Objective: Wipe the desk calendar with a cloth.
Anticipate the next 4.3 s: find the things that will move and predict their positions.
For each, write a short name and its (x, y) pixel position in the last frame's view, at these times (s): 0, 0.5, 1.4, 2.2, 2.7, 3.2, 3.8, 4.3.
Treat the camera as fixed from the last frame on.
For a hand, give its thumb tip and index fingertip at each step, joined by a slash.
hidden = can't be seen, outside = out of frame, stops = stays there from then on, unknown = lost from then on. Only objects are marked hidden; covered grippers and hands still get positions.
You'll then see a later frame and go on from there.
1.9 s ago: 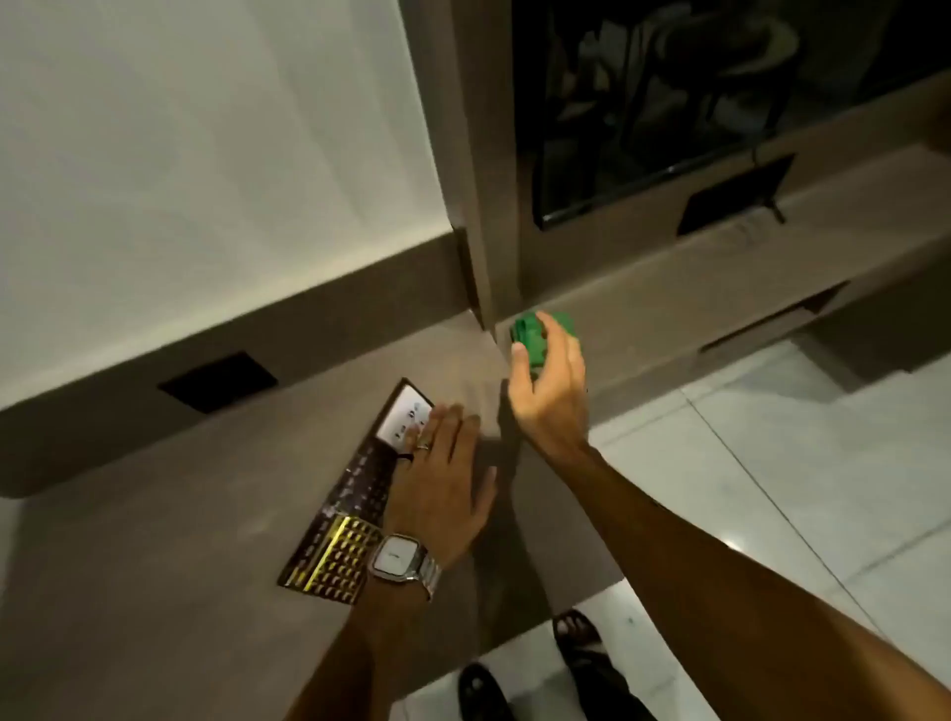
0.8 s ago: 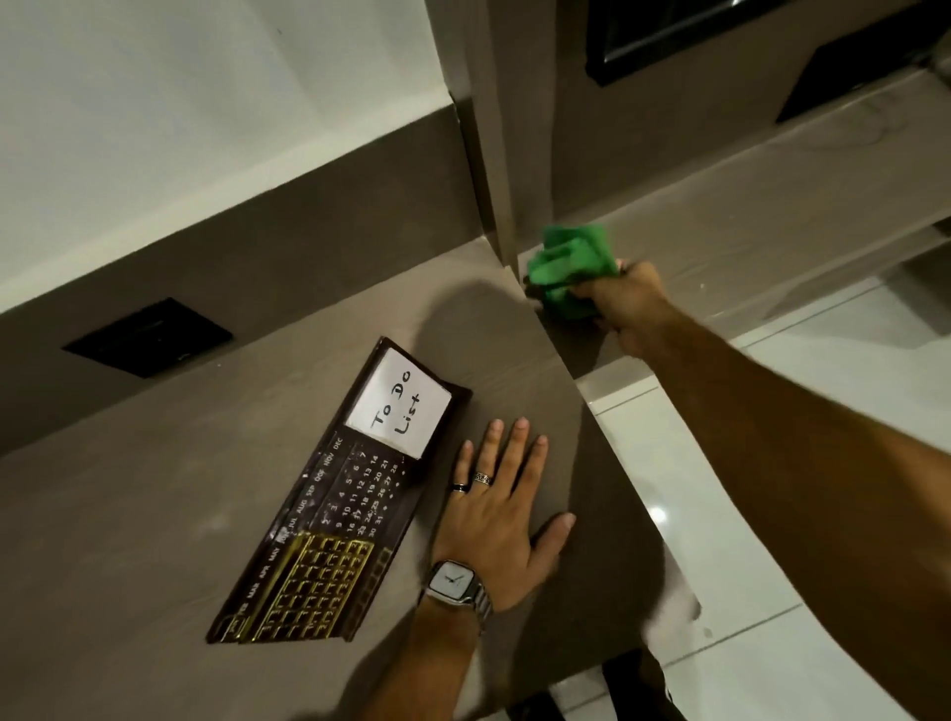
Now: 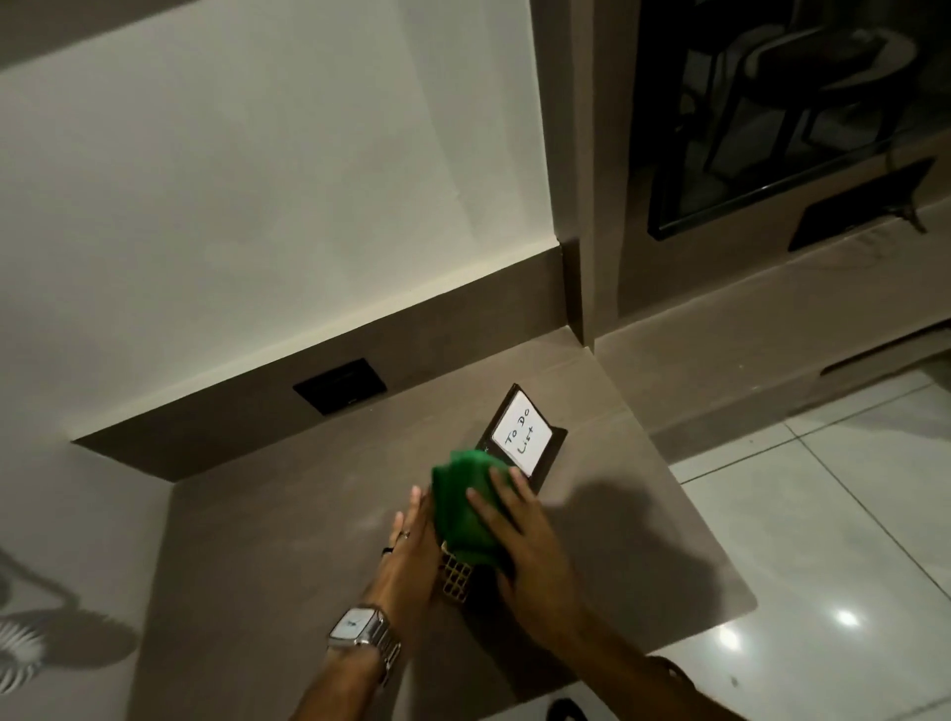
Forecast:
green cloth: (470, 504) (473, 504) (513, 526) (480, 527) (536, 460) (534, 469) (548, 423) (554, 430)
left hand: (447, 516)/(431, 478) (435, 574)/(436, 482) (437, 580)/(438, 485) (440, 585)/(436, 481) (449, 590)/(441, 481) (465, 551)/(447, 476) (458, 595)/(440, 479) (457, 599)/(441, 483)
right hand: (497, 558)/(471, 486) (514, 537)/(464, 494) (525, 586)/(495, 533) (504, 577)/(463, 523) (556, 498)/(535, 468) (544, 513)/(525, 489) (561, 458)/(551, 436) (552, 468)/(541, 440)

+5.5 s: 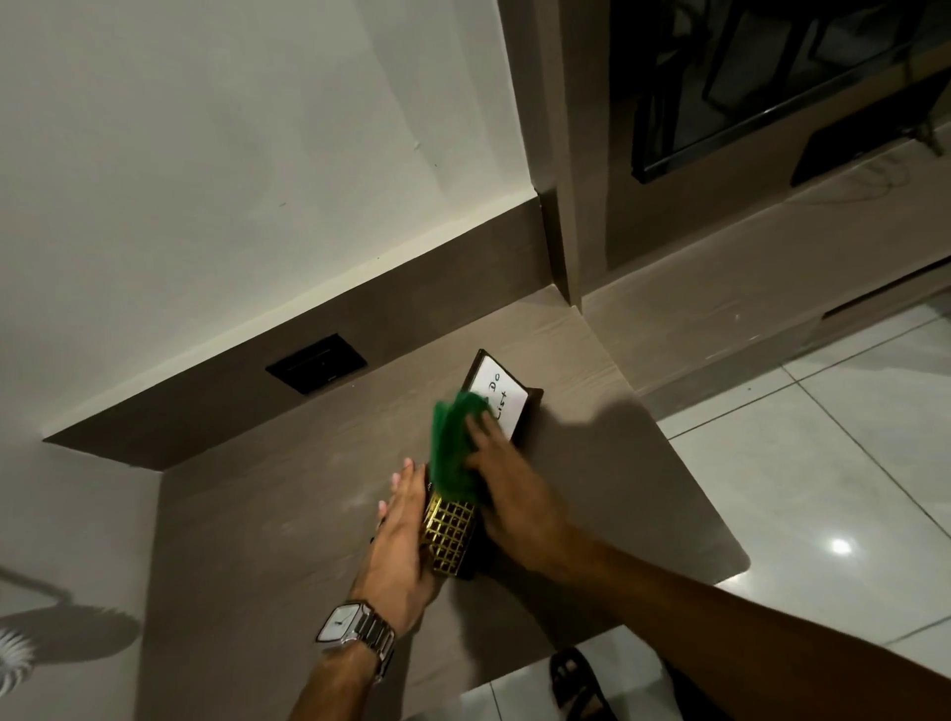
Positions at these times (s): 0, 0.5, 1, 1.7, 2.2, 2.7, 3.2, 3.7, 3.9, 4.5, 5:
green cloth: (458, 443) (469, 377) (435, 419) (388, 510) (415, 522) (466, 465) (504, 475) (499, 480) (441, 520) (474, 448) (499, 387)
brown and gold desk calendar: (473, 468) (466, 476) (457, 479) (465, 450) (463, 452) (455, 462) (457, 466) (462, 465) (474, 457) (460, 459) (466, 463)
left hand: (441, 556)/(416, 461) (439, 551)/(420, 462) (435, 556)/(374, 451) (387, 537)/(409, 538) (406, 546)/(417, 533) (418, 544)/(416, 520) (420, 550)/(425, 526) (428, 545)/(430, 522) (402, 567)/(426, 533) (418, 540)/(419, 517) (423, 543)/(419, 516)
right hand: (481, 503)/(462, 451) (501, 421)/(460, 370) (458, 482)/(433, 438) (441, 563)/(381, 515) (470, 566)/(407, 521) (503, 510)/(457, 458) (512, 519)/(481, 461) (520, 523)/(477, 478) (474, 545)/(428, 529) (499, 472)/(459, 447) (530, 421)/(488, 379)

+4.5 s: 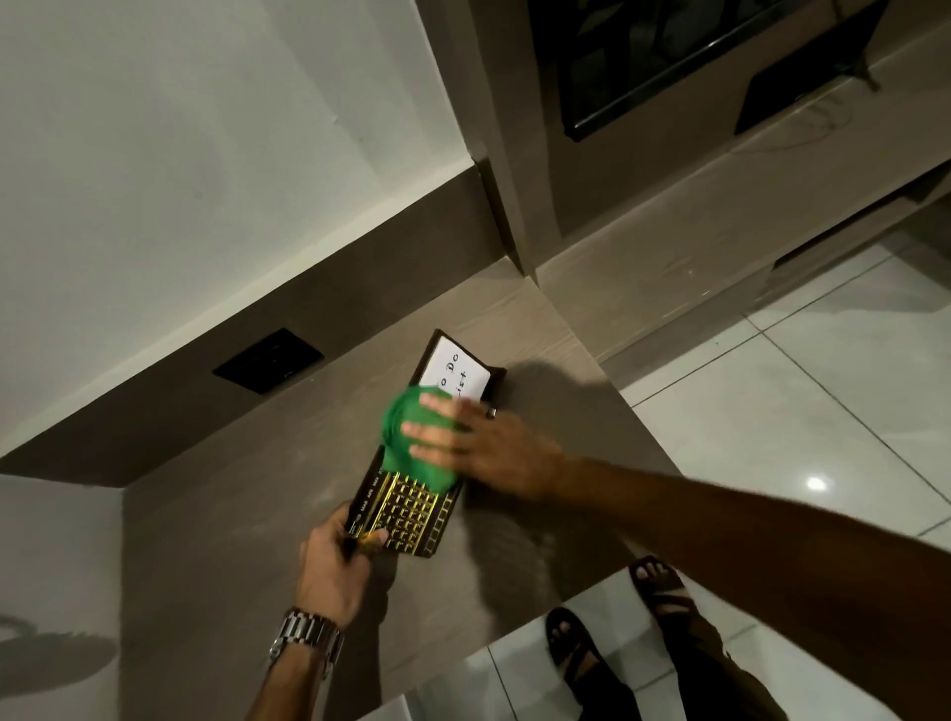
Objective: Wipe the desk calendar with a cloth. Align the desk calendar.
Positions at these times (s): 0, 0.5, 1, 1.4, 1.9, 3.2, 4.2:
green cloth: (421, 437) (442, 372) (442, 507) (496, 384) (429, 556) (581, 295) (556, 310)
left hand: (381, 536)/(380, 512) (385, 538)/(381, 511) (384, 536)/(385, 518) (384, 539)/(381, 515) (387, 546)/(381, 522) (587, 449)/(550, 394) (354, 512)/(354, 476)
right hand: (460, 457)/(414, 437) (486, 403)/(437, 365) (468, 563)/(431, 519) (510, 425)/(484, 382) (464, 594)/(420, 561) (595, 355)/(575, 305) (437, 349)/(430, 352)

